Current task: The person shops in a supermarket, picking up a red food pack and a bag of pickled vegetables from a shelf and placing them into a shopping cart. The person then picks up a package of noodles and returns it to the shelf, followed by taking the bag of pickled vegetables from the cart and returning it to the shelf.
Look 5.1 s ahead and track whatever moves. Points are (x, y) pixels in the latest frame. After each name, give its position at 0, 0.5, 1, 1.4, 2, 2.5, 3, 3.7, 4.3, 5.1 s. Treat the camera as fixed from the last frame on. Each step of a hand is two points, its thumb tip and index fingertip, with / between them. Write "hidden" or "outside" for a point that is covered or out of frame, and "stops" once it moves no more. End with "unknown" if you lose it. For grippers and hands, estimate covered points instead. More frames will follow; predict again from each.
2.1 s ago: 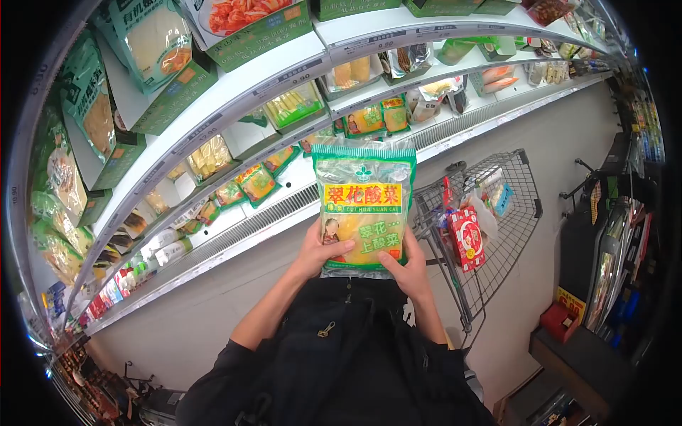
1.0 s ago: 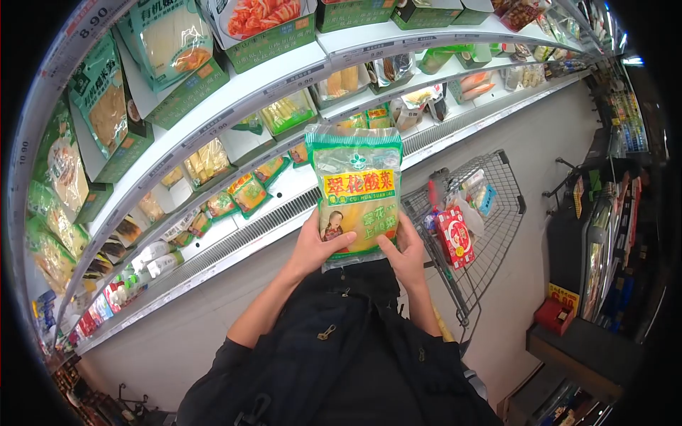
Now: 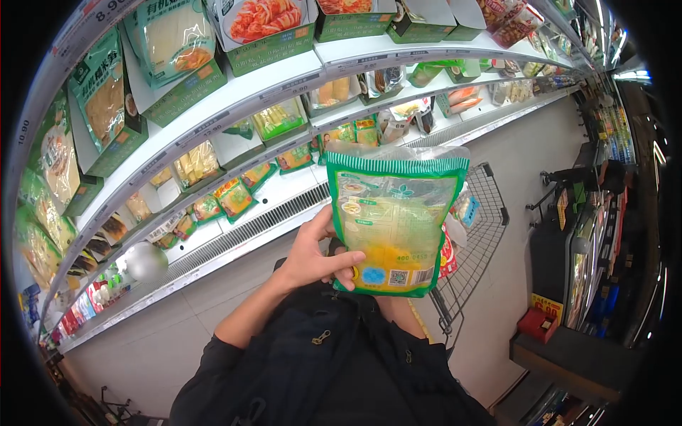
green and yellow bag of pickled cabbage: (392, 220) (387, 217) (385, 216) (384, 216) (380, 215) (377, 214) (378, 220) stops
left hand: (360, 252)/(342, 194) (359, 250)/(350, 202) (358, 248)/(348, 205) (362, 245)/(351, 207) (359, 243)/(348, 205) (354, 239)/(344, 207) (338, 221)/(342, 222) stops
right hand: (392, 225)/(345, 228) (394, 232)/(343, 242) (390, 228)/(342, 243) (392, 230)/(345, 238) (389, 225)/(343, 245) (390, 224)/(333, 232) (396, 239)/(344, 254) (392, 238)/(341, 260) (396, 240)/(346, 264) (397, 237)/(346, 261)

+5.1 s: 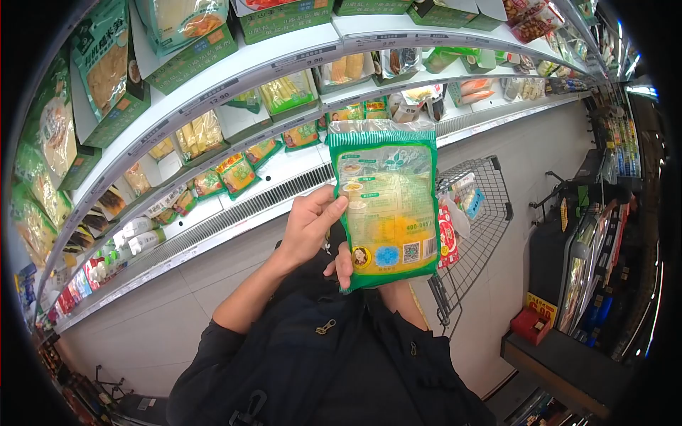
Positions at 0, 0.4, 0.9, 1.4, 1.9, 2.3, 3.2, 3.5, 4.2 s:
green and yellow bag of pickled cabbage: (386, 206) (385, 204) (384, 204) (385, 206) (386, 207) (405, 202) (371, 193) (381, 201) (465, 245)
right hand: (401, 223)/(350, 243) (401, 224)/(349, 243) (399, 223)/(349, 245) (398, 224)/(349, 245) (399, 223)/(348, 246) (410, 220)/(360, 211) (394, 227)/(395, 211) (401, 235)/(403, 219) (468, 276)/(469, 266)

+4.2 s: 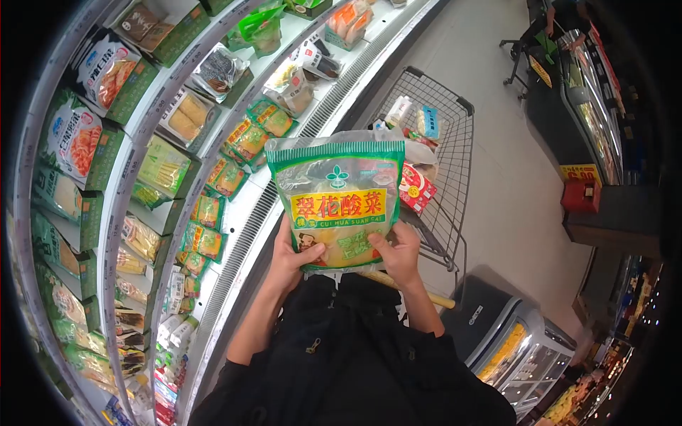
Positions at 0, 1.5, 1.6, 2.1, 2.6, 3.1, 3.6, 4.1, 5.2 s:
green and yellow bag of pickled cabbage: (339, 204) (488, 259) (488, 258) (489, 259) (489, 257) (492, 255) (491, 253) (467, 234) (439, 183)
left hand: (326, 247)/(308, 203) (485, 227)/(489, 204) (485, 227)/(489, 203) (482, 223)/(488, 195) (484, 225)/(478, 204) (492, 220)/(488, 197) (489, 218)/(487, 193) (471, 246)/(468, 205) (418, 240)/(420, 227)
right hand: (368, 233)/(369, 220) (496, 246)/(465, 241) (495, 245)/(463, 240) (496, 246)/(464, 244) (499, 247)/(469, 242) (500, 244)/(469, 238) (499, 244)/(470, 241) (479, 224)/(464, 215) (418, 233)/(417, 223)

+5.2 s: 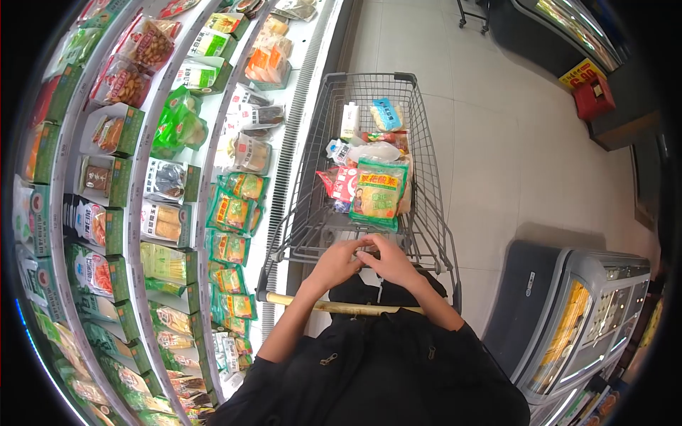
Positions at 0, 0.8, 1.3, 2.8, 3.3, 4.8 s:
wire shopping cart with yellow handle: (367, 186) (333, 194) (340, 179) (355, 51) (360, 17) outside
left hand: (365, 259)/(367, 243) (352, 231)/(342, 242) (354, 211)/(345, 224) (357, 98)/(350, 111) (360, 63)/(354, 74) (364, 5)/(360, 13)
right hand: (360, 254)/(363, 240) (357, 244)/(362, 244) (360, 224)/(367, 227) (367, 108)/(380, 124) (369, 71)/(383, 85) (373, 7)/(380, 15)

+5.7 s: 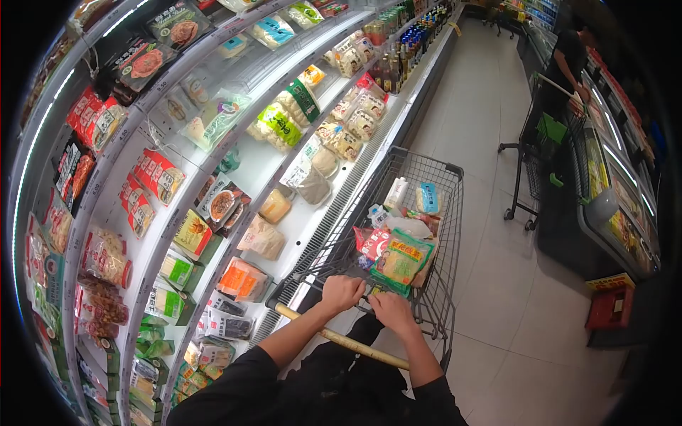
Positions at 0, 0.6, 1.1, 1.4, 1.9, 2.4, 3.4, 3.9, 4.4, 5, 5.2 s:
wire shopping cart with yellow handle: (391, 250) (409, 205) (419, 184) (426, 173) (438, 151) (446, 129) (447, 100) (446, 89) (445, 83) stops
left hand: (365, 283)/(356, 288) (395, 240)/(385, 249) (415, 218)/(403, 228) (425, 204)/(414, 212) (437, 174)/(428, 180) (442, 147)/(435, 154) (448, 114)/(439, 121) (449, 102)/(442, 108) (452, 97)/(445, 102) (455, 95)/(449, 100) (455, 92)/(449, 97)
right hand: (371, 296)/(377, 304) (404, 250)/(408, 255) (426, 221)/(431, 227) (434, 205)/(440, 213) (447, 175)/(452, 183) (453, 149)/(458, 157) (455, 116)/(458, 121) (456, 104)/(460, 110) (458, 99)/(461, 105) stops

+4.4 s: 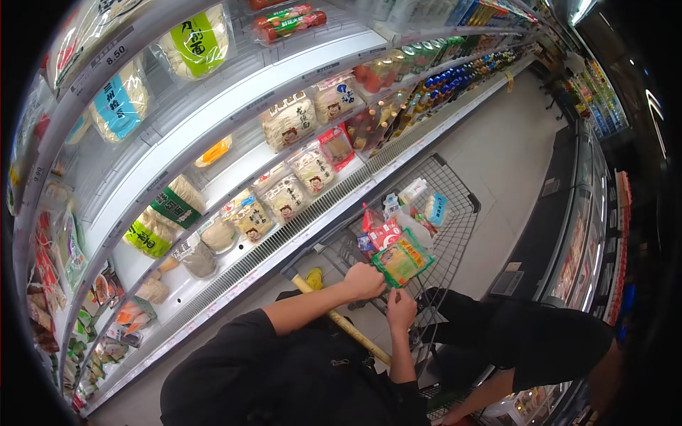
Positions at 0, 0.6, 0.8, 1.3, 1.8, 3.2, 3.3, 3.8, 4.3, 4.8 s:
wire shopping cart with yellow handle: (400, 245) (407, 235) (410, 232) (415, 226) (423, 227) (385, 267) (380, 269) (401, 279) (417, 310) (412, 332)
left hand: (383, 285)/(370, 285) (397, 274)/(385, 274) (400, 270)/(388, 271) (409, 267)/(396, 265) (416, 262)/(401, 260) (351, 285)/(351, 268) (348, 290)/(347, 275) (336, 302)/(339, 286) (338, 326)/(333, 323) (345, 362)/(345, 355)
right hand: (393, 288)/(393, 295) (402, 276)/(404, 282) (405, 273)/(406, 279) (410, 268)/(411, 275) (416, 262)/(413, 267) (311, 265)/(307, 261) (309, 269)/(305, 264) (301, 288)/(295, 280) (341, 343)/(342, 323) (343, 361)/(348, 343)

